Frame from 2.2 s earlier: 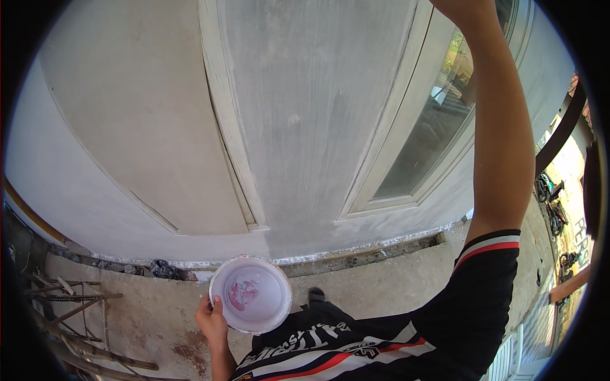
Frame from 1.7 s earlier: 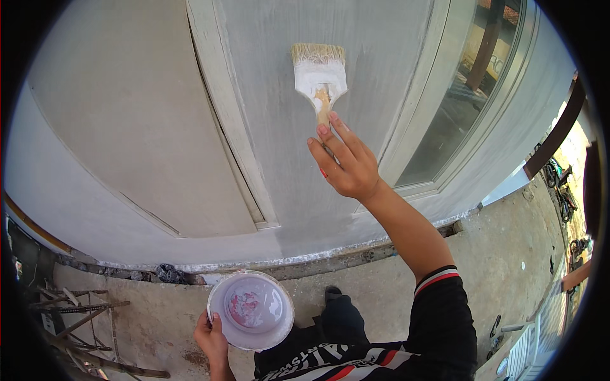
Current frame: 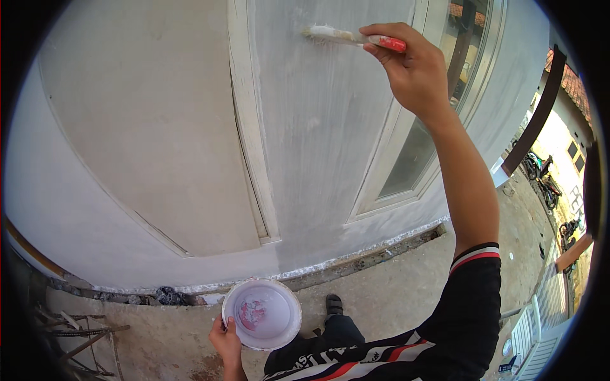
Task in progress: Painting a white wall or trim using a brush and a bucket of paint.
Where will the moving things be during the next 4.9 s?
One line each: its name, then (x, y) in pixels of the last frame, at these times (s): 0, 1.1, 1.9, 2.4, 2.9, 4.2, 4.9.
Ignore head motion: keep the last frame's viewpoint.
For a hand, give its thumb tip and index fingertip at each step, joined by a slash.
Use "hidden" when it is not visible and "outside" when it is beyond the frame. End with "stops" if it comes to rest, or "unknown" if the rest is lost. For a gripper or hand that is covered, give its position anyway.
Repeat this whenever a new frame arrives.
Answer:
paintbrush with red-tipped handle: (348, 37) (293, 243) (355, 162) (422, 42) (331, 200) (402, 35) (327, 300)
plastic paint bucket: (261, 313) (255, 320) (275, 311) (293, 303) (283, 308) (291, 290) (309, 291)
left hand: (231, 319)/(227, 312) (229, 321)/(225, 317) (240, 317)/(235, 309) (260, 315)/(254, 308) (254, 318)/(248, 313) (256, 302)/(249, 295) (275, 297)/(265, 288)
right hand: (369, 51)/(365, 37) (298, 268)/(294, 262) (367, 169)/(365, 162) (416, 46)/(418, 39) (338, 226)/(335, 224) (419, 41)/(418, 30) (352, 313)/(344, 309)

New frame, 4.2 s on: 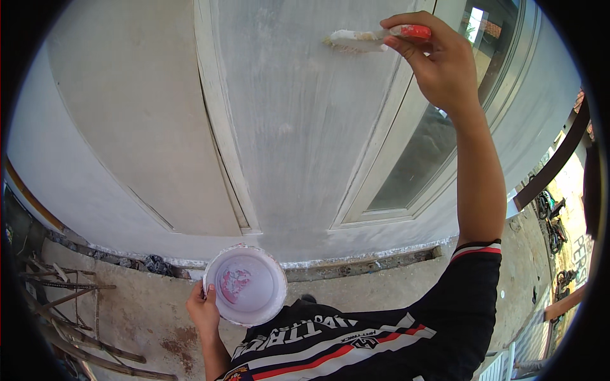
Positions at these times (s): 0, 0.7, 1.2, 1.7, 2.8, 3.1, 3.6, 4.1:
paintbrush with red-tipped handle: (367, 39) (263, 303) (261, 292) (264, 285) (278, 262) (273, 271) (259, 274) (257, 277)
left hand: (210, 286)/(207, 279) (223, 286)/(218, 277) (228, 283)/(219, 272) (231, 279)/(223, 268) (219, 273)/(213, 266) (219, 273)/(213, 266) (227, 278)/(220, 271) (226, 283)/(219, 275)
right hand: (389, 46)/(390, 32) (284, 322)/(274, 317) (274, 308)/(268, 305) (275, 300)/(270, 295) (316, 264)/(314, 256) (303, 278)/(303, 270) (269, 283)/(268, 276) (268, 286)/(267, 279)

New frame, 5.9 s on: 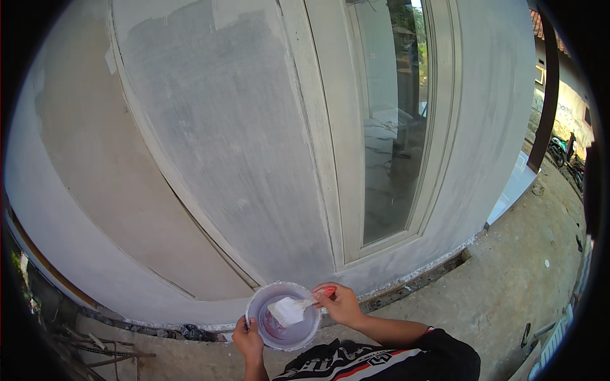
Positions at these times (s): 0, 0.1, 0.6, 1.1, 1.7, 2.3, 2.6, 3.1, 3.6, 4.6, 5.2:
paintbrush with red-tipped handle: (295, 309) (298, 302) (302, 150) outside (253, 45) (228, 2) (239, 24) (304, 200) (312, 236) (280, 60) (314, 251)
plastic paint bucket: (283, 316) (285, 314) (284, 311) (268, 319) (268, 321) (278, 318) (275, 318) (278, 324) (281, 328) (278, 323) (279, 324)
left hand: (251, 320)/(247, 316) (253, 318)/(250, 315) (251, 313)/(249, 310) (238, 325)/(235, 322) (239, 326)/(234, 324) (248, 326)/(243, 323) (246, 323)/(241, 319) (248, 331)/(245, 327) (249, 335)/(246, 329) (247, 328)/(244, 323) (248, 329)/(244, 323)
right hand: (316, 295)/(314, 292) (327, 282)/(323, 280) (334, 128)/(328, 127) outside (280, 81)/(267, 75) outside (255, 58)/(242, 54) (317, 242)/(313, 234) (320, 251)/(317, 248) (303, 100)/(290, 99) (322, 268)/(319, 264)

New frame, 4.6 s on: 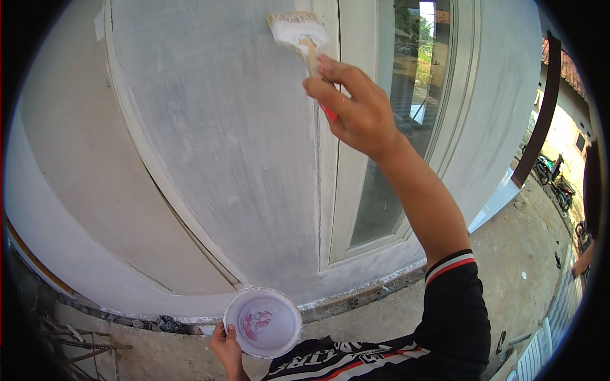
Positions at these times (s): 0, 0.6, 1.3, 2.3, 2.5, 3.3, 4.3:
paintbrush with red-tipped handle: (305, 44) (305, 250) hidden (308, 251) (310, 269) (315, 120) (311, 259)
right hand: (322, 92)/(312, 88) (312, 268)/(309, 263) outside (316, 278)/(313, 277) (317, 294)/(312, 290) (351, 132)/(346, 120) (318, 283)/(313, 277)

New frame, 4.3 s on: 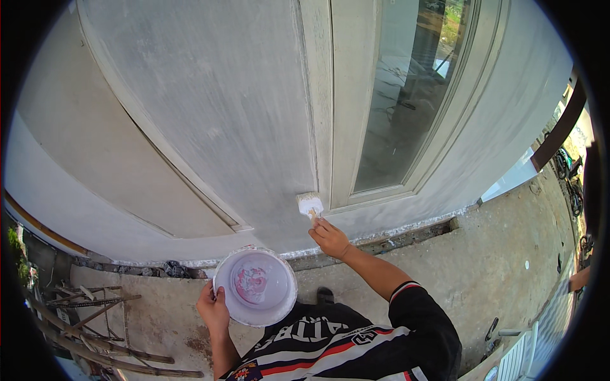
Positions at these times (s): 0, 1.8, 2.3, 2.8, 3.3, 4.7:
paintbrush with red-tipped handle: (312, 209) (280, 169) outside (286, 163) (281, 199) (297, 222)
plastic paint bucket: (254, 286) (248, 285) (221, 280) (210, 285) (207, 291) (214, 299)
left hand: (220, 289)/(215, 280) (216, 289)/(212, 280) (193, 282)/(190, 273) (181, 282)/(179, 273) (179, 287)/(179, 280) (187, 296)/(185, 288)
right hand: (317, 236)/(312, 230) (294, 178)/(292, 174) outside (289, 208)/(282, 198) (289, 217)/(286, 211) (301, 241)/(297, 236)

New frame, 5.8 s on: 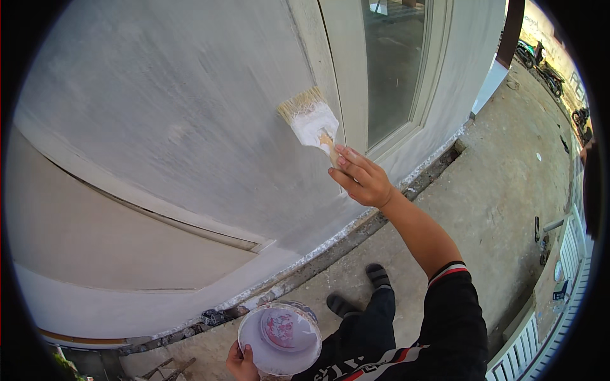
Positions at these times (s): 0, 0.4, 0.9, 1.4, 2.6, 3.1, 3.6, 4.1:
paintbrush with red-tipped handle: (318, 131) (333, 201) (338, 210) (325, 195) (319, 199) (342, 227) (322, 199) (259, 128)
plastic paint bucket: (280, 338) (285, 329) (294, 324) (286, 318) (294, 322) (290, 327) (279, 328) (263, 320)
left hand: (247, 347)/(244, 339) (254, 341)/(248, 335) (266, 330)/(259, 325) (258, 325)/(250, 318) (266, 329)/(259, 323) (261, 338)/(255, 332) (250, 339)/(245, 331) (233, 335)/(227, 327)
right hand: (340, 172)/(335, 170) (346, 228)/(343, 226) (345, 223)/(345, 221) (347, 216)/(345, 211) (338, 221)/(336, 214) (351, 237)/(350, 236) (338, 214)/(340, 211) (319, 165)/(317, 153)

